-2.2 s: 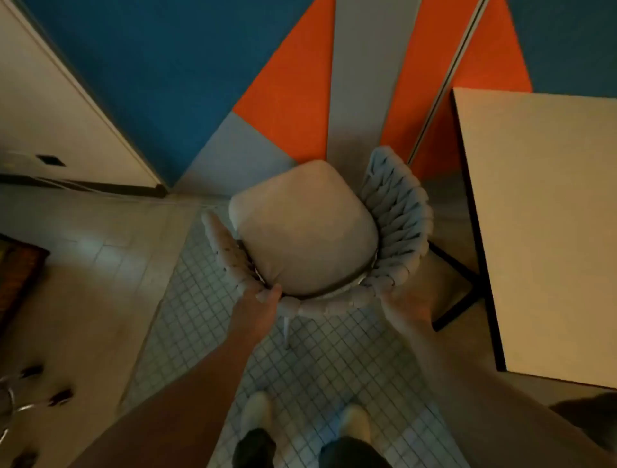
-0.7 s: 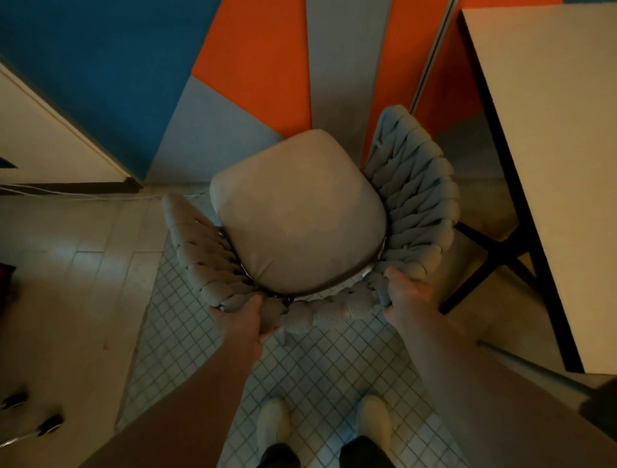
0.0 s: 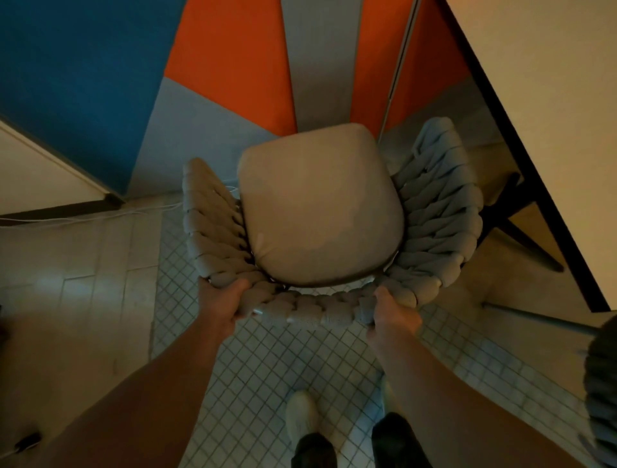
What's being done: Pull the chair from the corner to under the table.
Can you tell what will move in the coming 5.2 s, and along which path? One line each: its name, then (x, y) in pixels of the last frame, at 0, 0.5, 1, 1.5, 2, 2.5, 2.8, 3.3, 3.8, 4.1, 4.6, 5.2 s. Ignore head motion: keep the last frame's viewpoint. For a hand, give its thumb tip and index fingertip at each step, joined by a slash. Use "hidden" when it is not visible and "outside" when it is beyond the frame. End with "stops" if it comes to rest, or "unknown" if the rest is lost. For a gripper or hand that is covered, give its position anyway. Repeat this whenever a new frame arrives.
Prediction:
gray woven-back chair: (326, 222) (318, 219) (327, 212) (316, 213) (318, 214) (317, 208) (320, 208) (322, 203) (318, 205) (319, 202) (318, 193) (324, 200)
left hand: (250, 279)/(230, 265) (261, 282)/(234, 286) (271, 287)/(231, 286) (267, 298)/(246, 278) (246, 276)/(230, 252) (241, 250)/(230, 228) (240, 239)/(225, 231) (235, 243)/(218, 224) (230, 226)/(220, 205) (234, 203)/(230, 182) (245, 181)/(243, 167) (243, 208)/(242, 190)
right hand: (371, 288)/(385, 302) (372, 279)/(380, 294) (386, 272)/(401, 290) (386, 281)/(403, 289) (360, 298)/(378, 308) (350, 299)/(373, 316) (315, 286)/(336, 278) (280, 313)/(309, 290) (255, 298)/(290, 290) (240, 278)/(275, 277) (235, 250)/(263, 257) (300, 277)/(311, 300)

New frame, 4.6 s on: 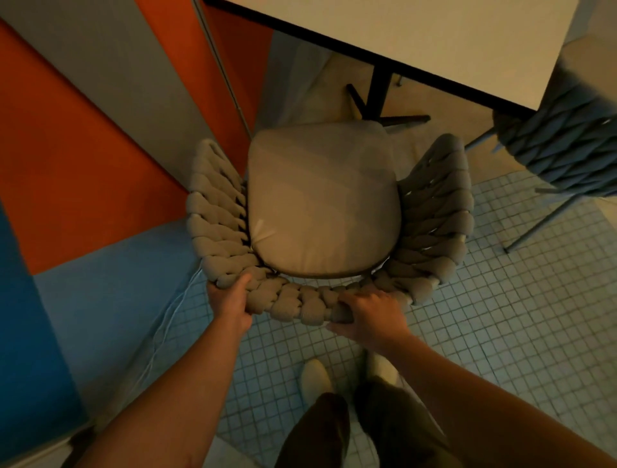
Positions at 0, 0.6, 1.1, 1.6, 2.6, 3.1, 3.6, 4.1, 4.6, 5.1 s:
gray woven-back chair: (327, 216) (326, 215) (323, 219) (317, 215) (313, 211) (307, 206) (306, 203) (302, 203) (295, 211) (294, 188)
left hand: (254, 270)/(231, 263) (277, 290)/(250, 279) (258, 291)/(237, 273) (228, 265)/(209, 244) (209, 230)/(197, 219) (195, 218)/(183, 203) (190, 208)/(174, 195) (199, 234)/(178, 211) (188, 245)/(174, 225) (169, 251)/(163, 226)
right hand: (325, 319)/(339, 301) (383, 280)/(397, 287) (365, 293)/(378, 298) (327, 290)/(343, 299) (278, 297)/(281, 276) (260, 285)/(262, 268) (269, 273)/(297, 250) (288, 273)/(303, 280) (274, 285)/(287, 294) (265, 299)/(273, 314)

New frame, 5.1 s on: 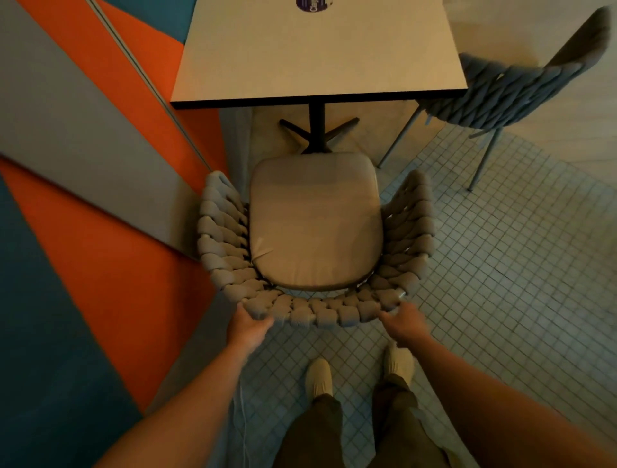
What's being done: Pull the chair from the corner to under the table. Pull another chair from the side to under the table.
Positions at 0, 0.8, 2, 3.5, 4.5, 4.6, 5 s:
gray woven-back chair: (506, 68) (506, 68) (506, 68) (505, 49) (506, 58) (509, 59) (525, 57)
left hand: (275, 317)/(248, 302) (383, 310)/(378, 289) (580, 137)/(564, 138) (475, 54)/(455, 63) (486, 72)/(458, 78) (494, 75)/(466, 82) (527, 82)/(504, 93)
right hand: (378, 308)/(389, 316) (451, 316)/(457, 304) outside (548, 64)/(546, 79) (557, 78)/(557, 89) (568, 76)/(569, 85) (601, 65)/(606, 71)

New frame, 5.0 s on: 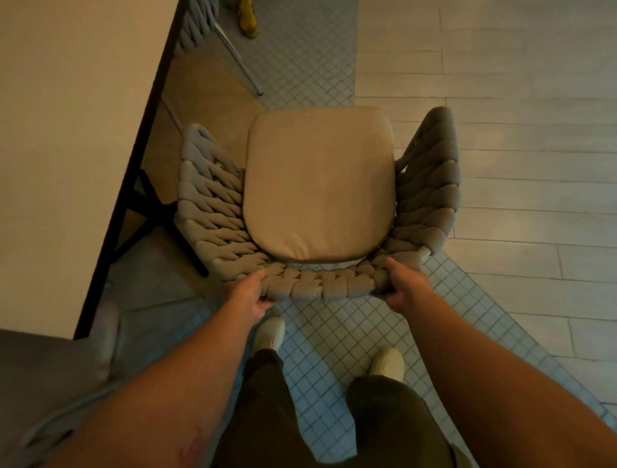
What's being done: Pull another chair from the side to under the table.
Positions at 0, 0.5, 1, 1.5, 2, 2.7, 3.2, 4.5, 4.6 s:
gray woven-back chair: (319, 198) (348, 191) (335, 175) (332, 166) (366, 146) (409, 112) (384, 129) (388, 124) (381, 124)
left hand: (266, 271)/(251, 271) (294, 283)/(268, 258) (307, 299)/(290, 273) (309, 289)/(295, 269) (367, 268)/(336, 257) (410, 228)/(367, 236) (323, 225)/(305, 249) (376, 243)/(360, 245) (374, 241)/(359, 244)
right hand: (372, 264)/(388, 266) (422, 251)/(443, 231) (402, 252)/(460, 226) (405, 245)/(467, 221) (440, 206)/(491, 170) (467, 159)/(506, 124) (452, 170)/(465, 175) (437, 133)/(437, 126) (432, 130)/(431, 125)

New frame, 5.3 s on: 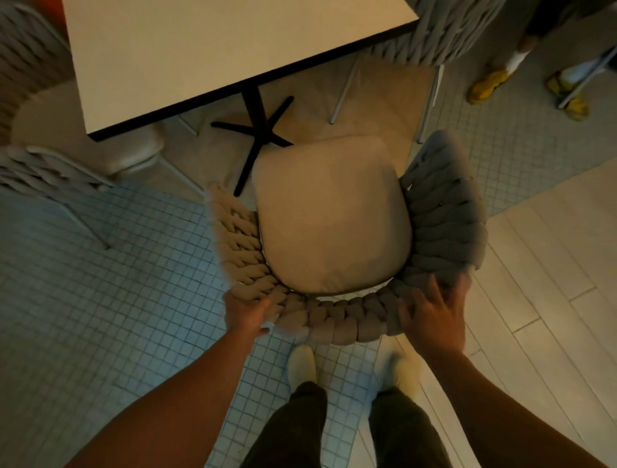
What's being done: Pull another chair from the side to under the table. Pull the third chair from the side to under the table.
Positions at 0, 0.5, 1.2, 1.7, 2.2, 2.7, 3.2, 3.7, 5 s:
gray woven-back chair: (337, 232) (336, 235) (344, 232) (321, 234) (321, 234) (320, 235) (323, 235) (291, 225) (291, 225)
left hand: (277, 292)/(250, 293) (288, 302)/(276, 297) (321, 310)/(302, 306) (283, 316)/(269, 308) (313, 317)/(283, 317) (313, 325)/(285, 318) (317, 328)/(297, 323) (351, 361)/(326, 341) (547, 221)/(513, 216)
right hand: (397, 308)/(410, 295) (396, 332)/(396, 315) (435, 317)/(424, 296) (397, 326)/(391, 304) (414, 280)/(461, 254) (411, 281)/(429, 279) (418, 282)/(437, 281) (425, 316)/(424, 308) (599, 192)/(578, 184)

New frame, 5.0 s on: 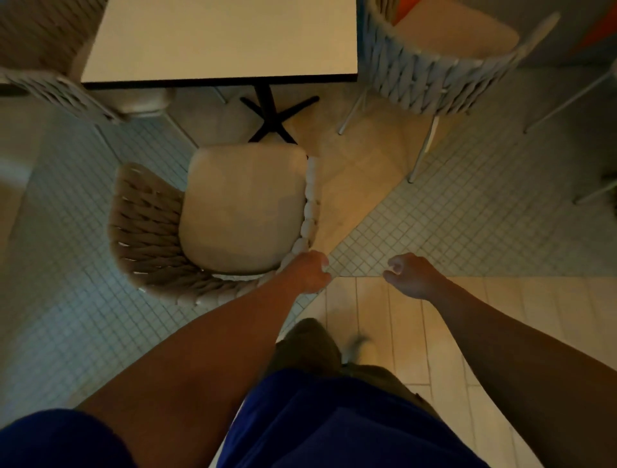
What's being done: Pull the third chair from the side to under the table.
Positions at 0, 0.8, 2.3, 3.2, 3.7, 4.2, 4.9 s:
left hand: (329, 274)/(324, 262) (409, 114)/(398, 113) (383, 21)/(364, 24) (398, 55)/(378, 65) (421, 51)/(400, 63) (394, 31)/(374, 46) (398, 37)/(387, 41)
right hand: (382, 271)/(390, 261) (456, 121)/(458, 126) (463, 63)/(465, 66) (508, 56)/(510, 61) (521, 45)/(522, 53) (501, 51)/(504, 63) (506, 63)/(512, 58)

